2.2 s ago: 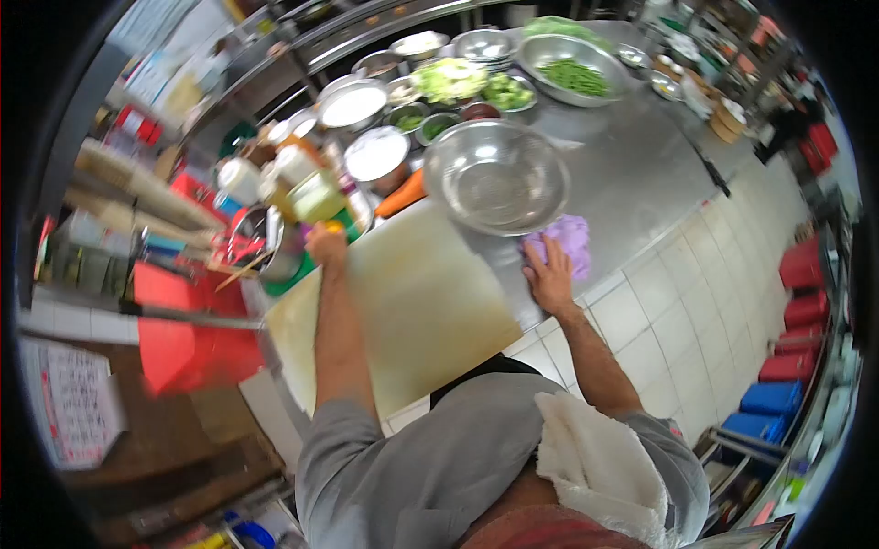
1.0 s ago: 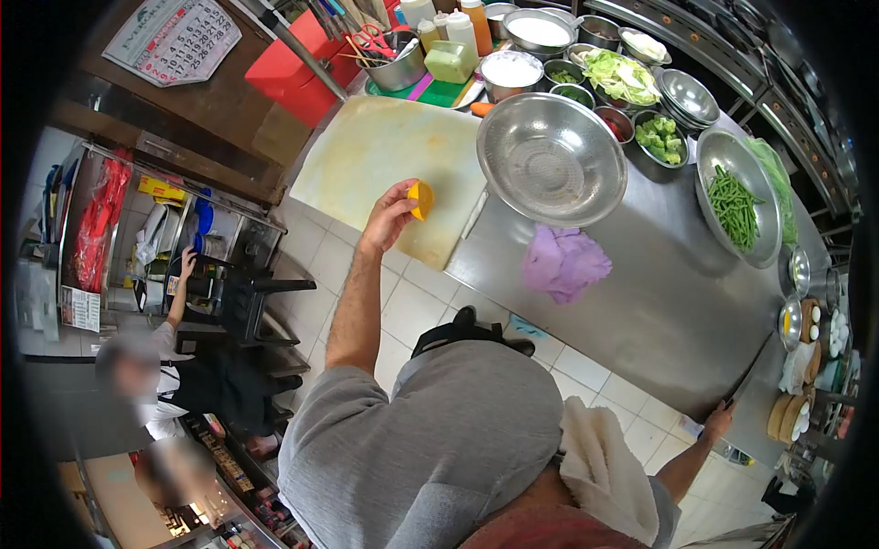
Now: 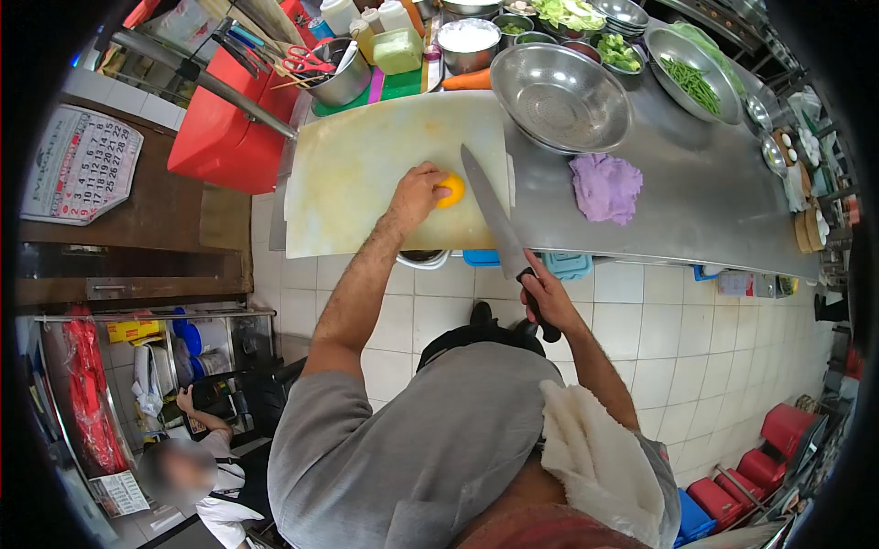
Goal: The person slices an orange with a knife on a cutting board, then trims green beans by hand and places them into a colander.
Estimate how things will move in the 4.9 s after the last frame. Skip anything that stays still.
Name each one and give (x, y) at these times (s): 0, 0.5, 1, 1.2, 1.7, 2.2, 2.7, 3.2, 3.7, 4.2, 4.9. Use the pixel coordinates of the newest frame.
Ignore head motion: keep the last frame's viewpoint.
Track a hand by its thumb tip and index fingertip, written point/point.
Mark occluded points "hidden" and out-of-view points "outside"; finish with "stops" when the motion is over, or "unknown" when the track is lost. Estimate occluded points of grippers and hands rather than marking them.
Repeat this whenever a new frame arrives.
orange half: (449, 189) (449, 190) (449, 189) (449, 190) (449, 187) (449, 187) (400, 165) (391, 167) (495, 139) hidden hidden
round orange slice: hidden hidden hidden hidden hidden hidden (438, 184) (438, 184) (438, 184) (444, 183) (417, 160)
black-handled chef's knife: (503, 233) (500, 232) (498, 231) (490, 228) (480, 234) (467, 236) (441, 244) (463, 157) (481, 147) (481, 147) (455, 142)
left hand: (446, 188)/(447, 172) (447, 189)/(450, 173) (447, 187)/(451, 172) (448, 190)/(451, 174) (447, 187)/(449, 171) (446, 188)/(445, 173) (401, 166)/(397, 156) (395, 180)/(381, 160) (492, 147)/(489, 124) (436, 194)/(420, 174) (422, 182)/(419, 158)

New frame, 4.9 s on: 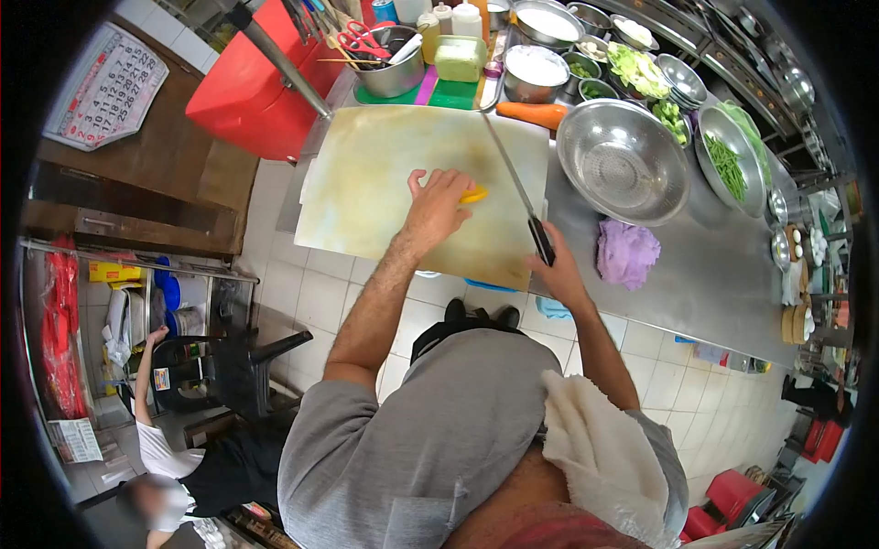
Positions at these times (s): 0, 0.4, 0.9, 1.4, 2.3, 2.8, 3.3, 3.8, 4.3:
round orange slice: (472, 195) (453, 195) (451, 193) (452, 194) (462, 189) (474, 179) (475, 178) (471, 178) (474, 166)
black-handled chef's knife: (522, 195) (490, 222) (483, 234) (466, 214) (519, 223) (502, 220) (498, 223) (512, 213) (503, 233)
left hand: (462, 211)/(466, 186) (451, 212)/(445, 182) (454, 213)/(448, 185) (446, 201)/(437, 181) (454, 207)/(461, 173) (470, 191)/(458, 165) (471, 188)/(465, 167) (473, 193)/(463, 162) (483, 186)/(486, 163)
right hand: (532, 256)/(545, 220) (533, 300)/(538, 261) (535, 317)/(531, 281) (508, 280)/(508, 242) (538, 292)/(546, 259) (531, 296)/(535, 259) (529, 308)/(532, 269) (529, 279)/(538, 240) (520, 284)/(528, 251)

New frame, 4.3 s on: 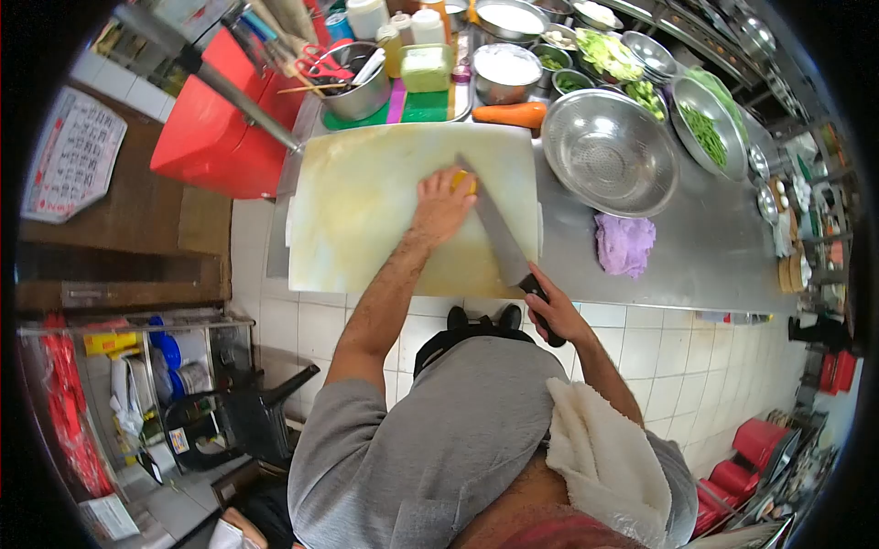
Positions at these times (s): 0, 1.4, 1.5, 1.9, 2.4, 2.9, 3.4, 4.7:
round orange slice: (463, 183) (383, 163) (383, 163) (383, 163) (383, 163) (383, 163) (383, 163) hidden
black-handled chef's knife: (504, 247) (494, 193) (494, 193) (494, 193) (494, 193) (494, 193) (494, 193) hidden
light purple cloth: (624, 243) (695, 231) (727, 225) (771, 277) (683, 259) (637, 268) (601, 348) hidden
left hand: (475, 201)/(474, 176) (646, 239)/(636, 212) (668, 252)/(661, 228) (686, 271)/(684, 245) (655, 278)/(658, 262) (560, 374)/(552, 360) (417, 473)/(419, 475) (198, 332)/(199, 334)
right hand: (530, 296)/(531, 260) (665, 251)/(670, 230) (703, 237)/(707, 216) (761, 263)/(769, 263) (658, 290)/(667, 263) (600, 280)/(611, 252) (462, 328)/(459, 303) (174, 246)/(164, 237)

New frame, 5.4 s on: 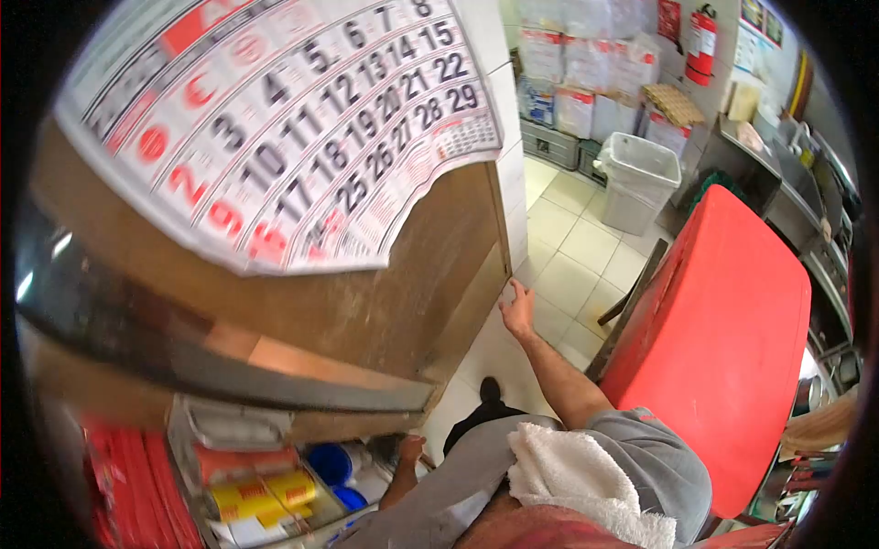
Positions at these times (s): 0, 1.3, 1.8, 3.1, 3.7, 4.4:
left hand: (425, 436)/(423, 438) (585, 155)/(580, 147) (669, 140)/(670, 133) (824, 265)/(827, 266) (838, 328)/(837, 330) unknown
right hand: (503, 301)/(513, 278) (649, 214)/(659, 216) (687, 223)/(692, 232) (766, 316)/(761, 327) (820, 385)/(817, 394) unknown

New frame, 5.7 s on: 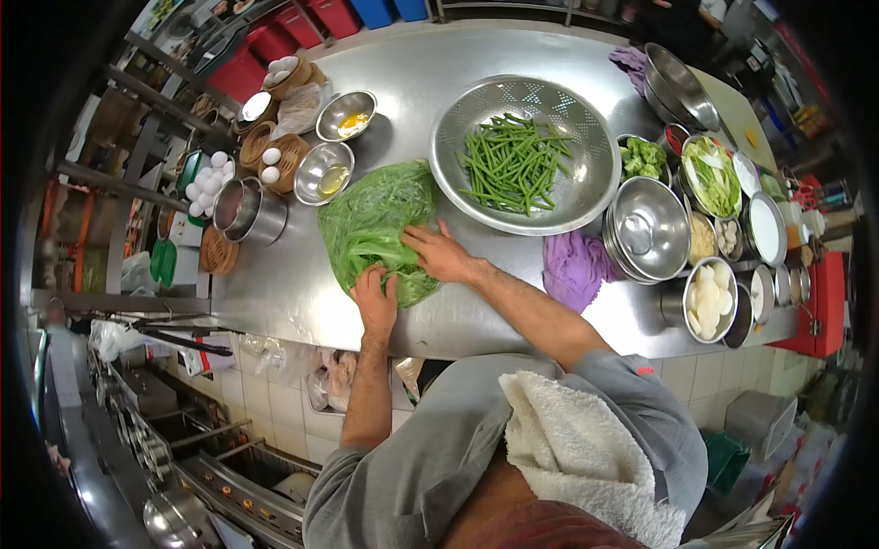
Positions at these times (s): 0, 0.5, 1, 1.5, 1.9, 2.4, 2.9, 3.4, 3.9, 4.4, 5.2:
steel colander of green beans: (523, 155) (520, 159) (504, 188) (505, 215) (507, 225) stops
green bean: hidden hidden hidden (399, 287) (435, 295) (487, 290) (499, 265) (498, 285) (491, 281) (499, 293) (428, 320)
left hand: (394, 277)/(386, 269) (398, 289)/(396, 279) (394, 306)/(392, 296) (407, 289)/(403, 276) (439, 294)/(433, 286) (483, 298)/(482, 289) (502, 259)/(495, 256) (430, 233)/(426, 230) (454, 286)/(447, 270) (487, 293)/(486, 285) (395, 287)/(397, 282)
right hand: (422, 256)/(405, 231) (486, 235)/(483, 215) (496, 276)/(488, 265) (516, 311)/(506, 300) (463, 306)/(460, 277) (494, 298)/(498, 290) (501, 260)/(494, 260) (506, 275)/(494, 273) (502, 265)/(496, 269) (513, 264)/(502, 269) (438, 316)/(435, 311)

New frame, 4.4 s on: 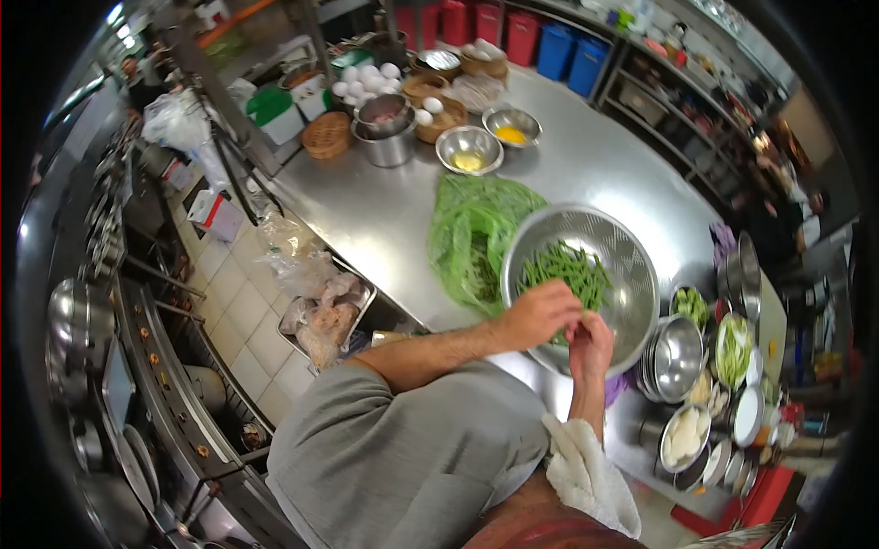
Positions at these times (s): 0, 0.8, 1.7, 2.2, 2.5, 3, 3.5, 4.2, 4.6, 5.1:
green plastic bag: (475, 236) (475, 236) (477, 220) (499, 215) (499, 223) stops
green bean: (573, 324) (503, 311) hidden hidden hidden hidden hidden hidden hidden hidden
green bean: hidden hidden (487, 253) (540, 268) (551, 276) (559, 302) (568, 300) (575, 314) (577, 308) (585, 324)
left hand: (574, 315)/(578, 309) (488, 270)/(491, 269) (467, 232)/(465, 232) (530, 278)/(536, 270) (538, 276)/(540, 269) (555, 303)/(558, 297) (567, 301)/(567, 296) (573, 288)/(572, 275) (574, 293)/(578, 287) (583, 318)/(588, 312)
right hand: (589, 312)/(579, 311) (515, 313)/(512, 308) (494, 269)/(492, 257) (544, 278)/(551, 260) (554, 288)/(560, 272) (563, 311)/(564, 303) (568, 302)/(565, 300) (585, 318)/(575, 318) (587, 318)/(583, 317) (594, 321)/(588, 316)

